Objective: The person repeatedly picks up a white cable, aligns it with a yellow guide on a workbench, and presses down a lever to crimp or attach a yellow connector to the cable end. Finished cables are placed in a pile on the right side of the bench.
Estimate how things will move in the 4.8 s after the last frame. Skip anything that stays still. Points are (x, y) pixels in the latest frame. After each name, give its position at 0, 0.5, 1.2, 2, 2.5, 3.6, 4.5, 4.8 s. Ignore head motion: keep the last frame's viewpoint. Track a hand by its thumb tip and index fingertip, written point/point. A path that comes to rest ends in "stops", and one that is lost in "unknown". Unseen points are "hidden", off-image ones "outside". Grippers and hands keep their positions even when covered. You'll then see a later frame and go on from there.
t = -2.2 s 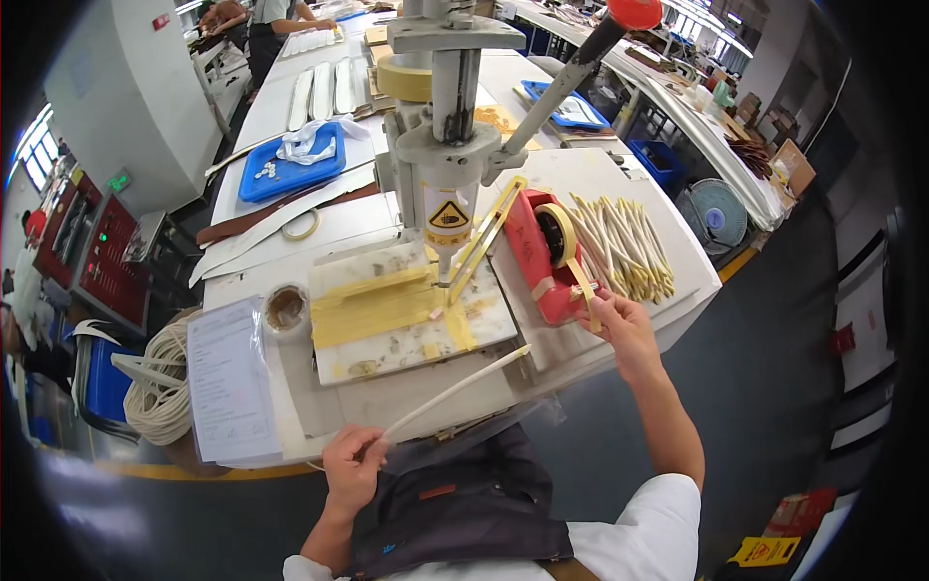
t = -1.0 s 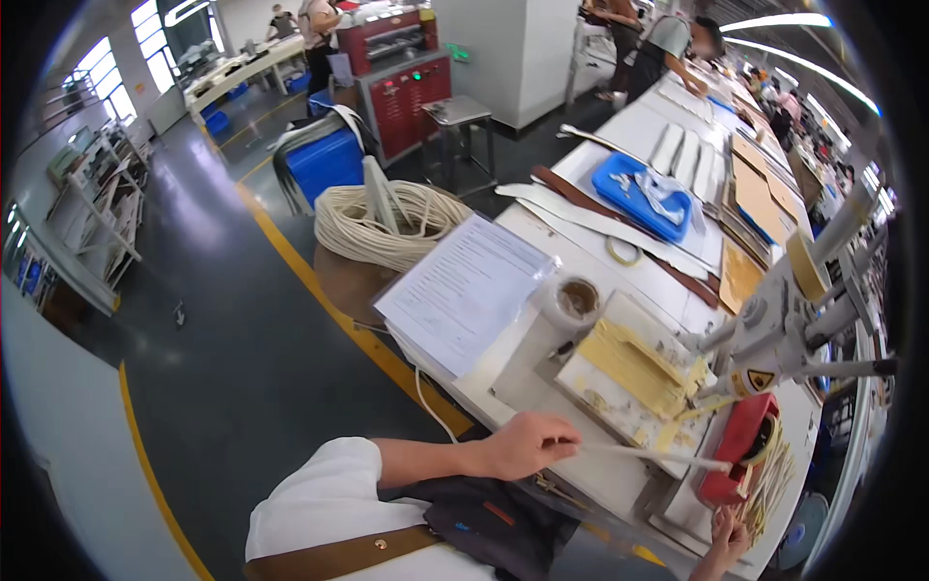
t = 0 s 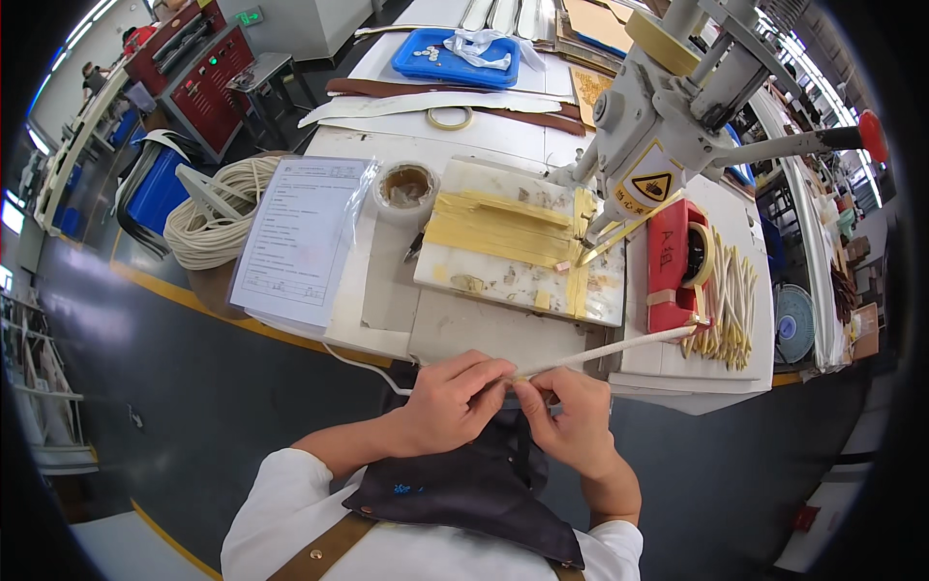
long white cable: (552, 365) (551, 369) (557, 385) (556, 397) (550, 401) (553, 399) (540, 327) (535, 299)
strip of yellow tape: (514, 379) (519, 388) (526, 399) (532, 404) (522, 402) (521, 403) (530, 333) (529, 302)
left hand: (500, 383)/(509, 366) (511, 384)/(510, 377) (524, 411)/(517, 401) (518, 407)/(522, 387) (509, 410)/(517, 390) (513, 412)/(509, 400) (472, 374)/(476, 357) (482, 338)/(481, 319)
right hand: (517, 386)/(532, 389) (522, 390)/(537, 392) (537, 386)/(537, 377) (532, 410)/(535, 378) (531, 404)/(530, 391) (518, 412)/(517, 398) (580, 303)/(574, 287) (592, 262)/(596, 244)

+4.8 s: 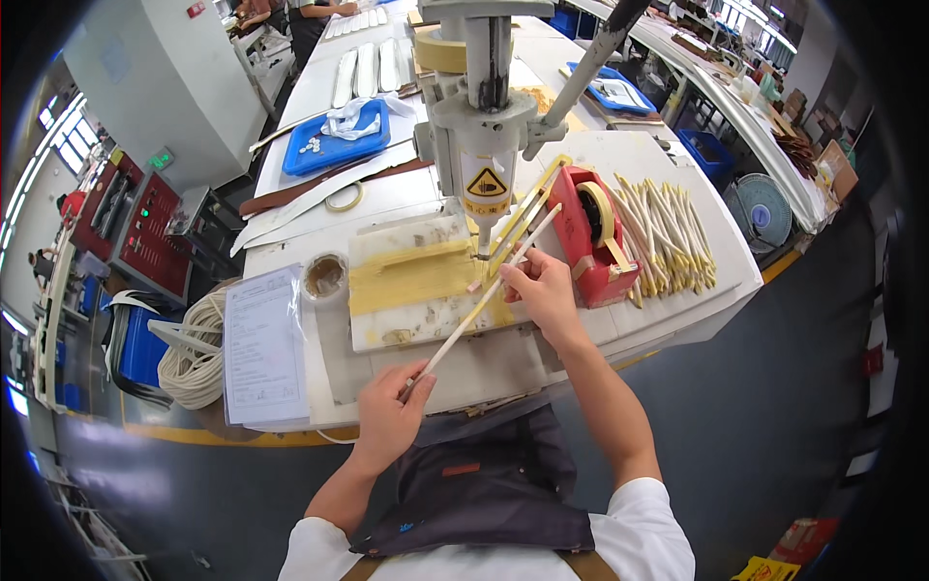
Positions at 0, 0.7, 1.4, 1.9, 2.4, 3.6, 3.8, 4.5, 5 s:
long white cable: (464, 324) (462, 304) (460, 297) (465, 290) (472, 287) (478, 279) (479, 273) (483, 271) (475, 283)
press lever with red knob: (595, 55) (595, 55) (595, 55) (595, 55) (595, 55) (595, 55) (595, 55) (592, 41) (592, 199)
strip of yellow tape: (460, 330) (459, 307) (470, 287) (474, 282) (478, 280) hidden hidden hidden hidden
left hand: (430, 377)/(423, 362) (424, 348)/(422, 342) (432, 326)/(430, 318) (442, 319)/(439, 311) (451, 313)/(452, 299) (449, 312)/(459, 292) (452, 310)/(462, 287) (450, 316)/(463, 290) (457, 318)/(462, 293)
right hand: (504, 268)/(506, 249) (508, 253)/(511, 238) (510, 237)/(522, 243) (514, 235)/(533, 217) (517, 233)/(535, 213) (510, 238)/(528, 215) (507, 239)/(523, 218) outside (714, 316)/(675, 310)

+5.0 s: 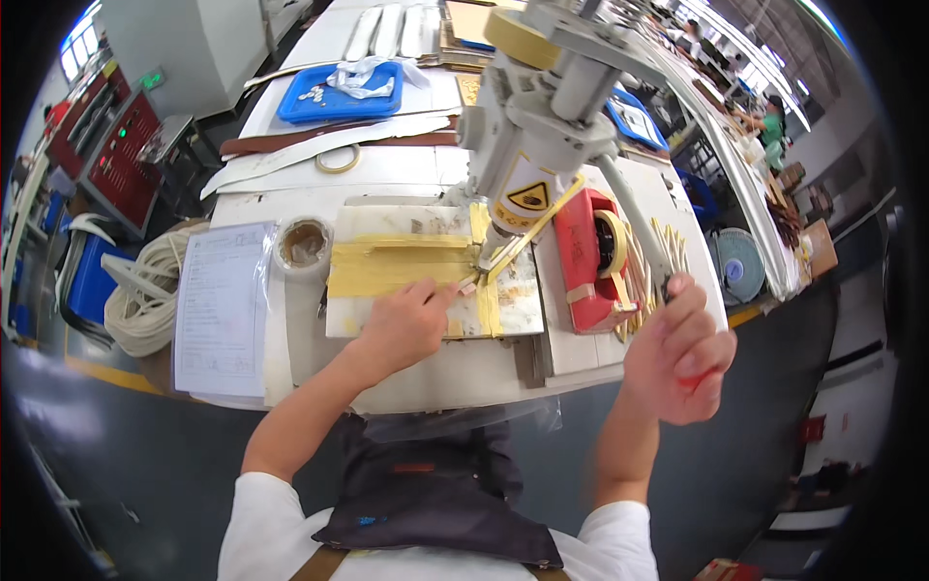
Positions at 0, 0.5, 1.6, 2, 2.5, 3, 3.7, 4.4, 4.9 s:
long white cable: (464, 283) (426, 274) (432, 271) (435, 272) (454, 371) (367, 304) (367, 303) (420, 347) (491, 390)
press lever with red knob: (653, 254) (702, 122) stops
short yellow-tipped white cable piece: hidden (508, 239) (580, 272) (661, 270) hidden hidden hidden hidden hidden
strip of yellow tape: hidden hidden hidden hidden hidden hidden hidden (612, 284) (632, 281)
left hand: (438, 315)/(448, 291) (422, 294)/(416, 282) (425, 293)/(416, 291) (430, 291)/(423, 288) (438, 383)/(439, 375) (308, 320)/(306, 309) (316, 314)/(316, 305) (356, 372)/(365, 372) (435, 430)/(446, 429)
right hand: (724, 387)/(687, 371) (771, 26)/(719, 26) (571, 328)/(578, 333) (667, 286)/(671, 283) (477, 381)/(477, 355) (461, 307)/(465, 297) (465, 305)/(467, 297) (627, 287)/(621, 300) (642, 292)/(622, 291)

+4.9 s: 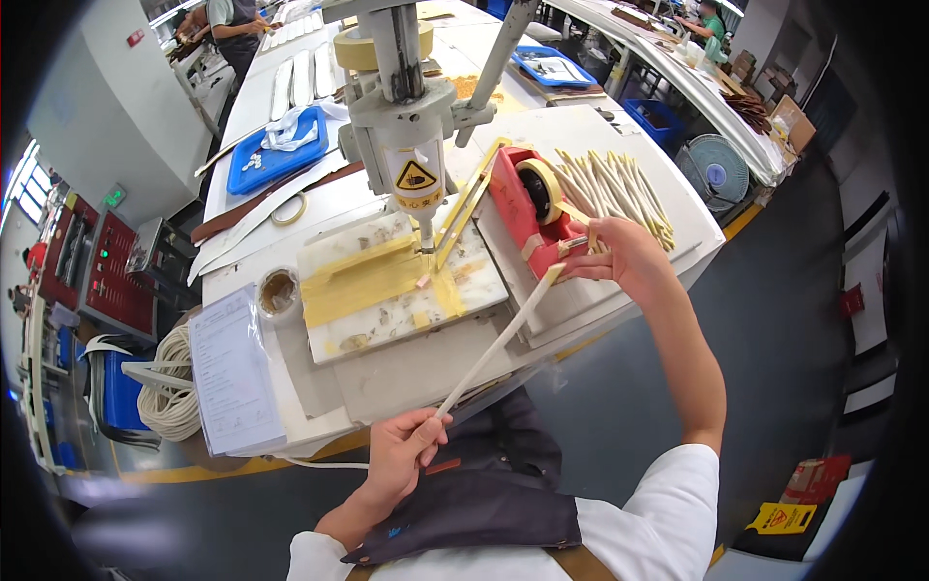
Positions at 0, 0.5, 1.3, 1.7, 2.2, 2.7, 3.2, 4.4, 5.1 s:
long white cable: (476, 369) (466, 353) (491, 383) (497, 395) (500, 398) (496, 395) (498, 403) (485, 399) (424, 338)
strip of yellow tape: (578, 218) (576, 250) (474, 405) (477, 411) (481, 419) (488, 421) (485, 417) (467, 416) (428, 333)
left hand: (433, 421)/(446, 418) (422, 406)/(437, 400) (463, 414)/(463, 392) (464, 416)/(466, 406) (481, 427)/(472, 419) (475, 426)/(484, 454) (468, 431)/(460, 413) (463, 424)/(464, 421) (391, 384)/(381, 370)
right hand: (590, 224)/(574, 231) (577, 265)/(580, 281) (478, 410)/(490, 412) (480, 423)/(487, 413) (493, 404)/(485, 394) (486, 412)/(477, 353) (502, 438)/(473, 402) (470, 423)/(464, 414) (463, 289)/(454, 294)

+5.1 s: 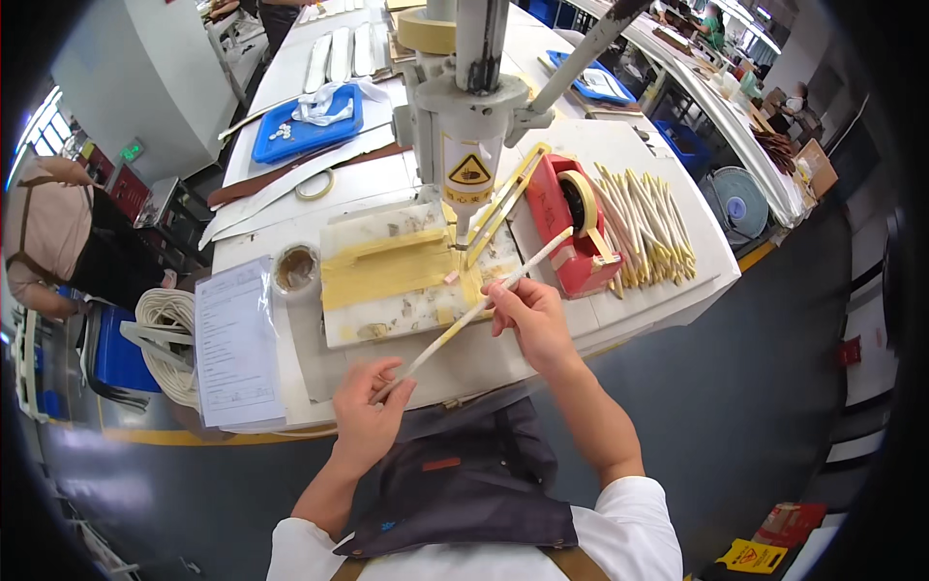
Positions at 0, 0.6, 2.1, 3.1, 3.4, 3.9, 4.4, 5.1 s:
long white cable: (447, 336) (457, 315) (451, 283) (447, 278) (447, 281) (452, 275) stops
press lever with red knob: (585, 54) (585, 54) (585, 54) (585, 54) (585, 54) (585, 54) (585, 54) (609, 113)
strip of yellow tape: (451, 331) (455, 318) (454, 279) (455, 270) (454, 273) (457, 269) (461, 265) hidden
left hand: (407, 379)/(398, 363) (420, 362)/(422, 358) (418, 324)/(415, 309) (424, 298)/(421, 297) (429, 295)/(426, 296) (438, 287)/(432, 288) stops
right hand: (493, 291)/(482, 295) (490, 264)/(479, 259) (488, 236)/(497, 221) (480, 228)/(500, 213) (486, 226)/(506, 206) (487, 226)/(511, 204) (488, 232)/(504, 210) (779, 144)/(717, 149)

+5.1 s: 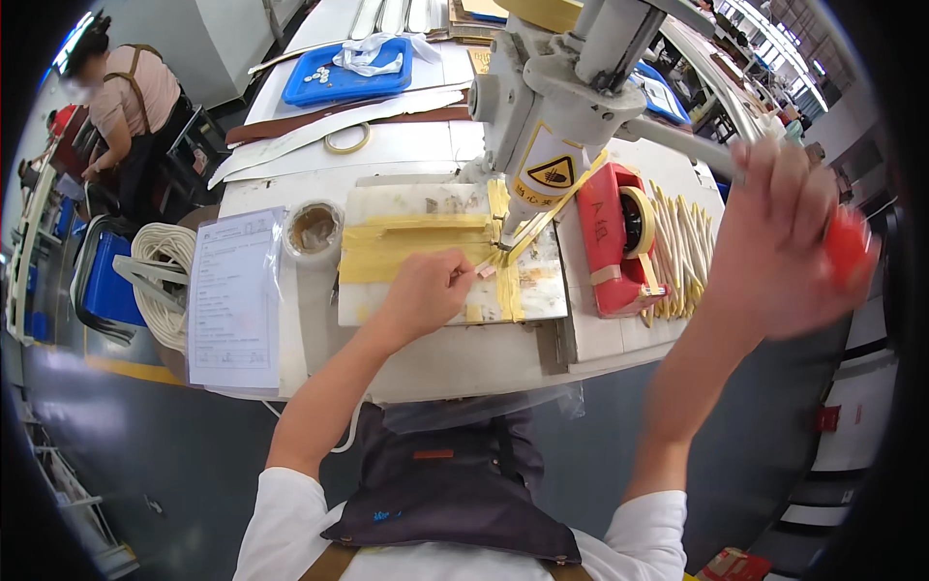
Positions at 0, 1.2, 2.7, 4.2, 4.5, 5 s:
long white cable: (485, 263) (462, 243) (490, 433) (440, 418) (410, 328) (391, 286)
press lever with red knob: (726, 160) (665, 79) stops
short yellow-tipped white cable piece: hidden (553, 194) (529, 374) hidden hidden hidden
left hand: (469, 274)/(464, 274) (459, 265)/(443, 261) (502, 477)/(509, 461) (403, 430)/(403, 412) (332, 350)/(328, 337) (329, 302)/(331, 288)
right hand: (863, 259)/(810, 236) (523, 260)/(513, 239) (553, 308)/(543, 286) (501, 426)/(500, 416) (521, 332)/(524, 320) (486, 295)/(492, 285)

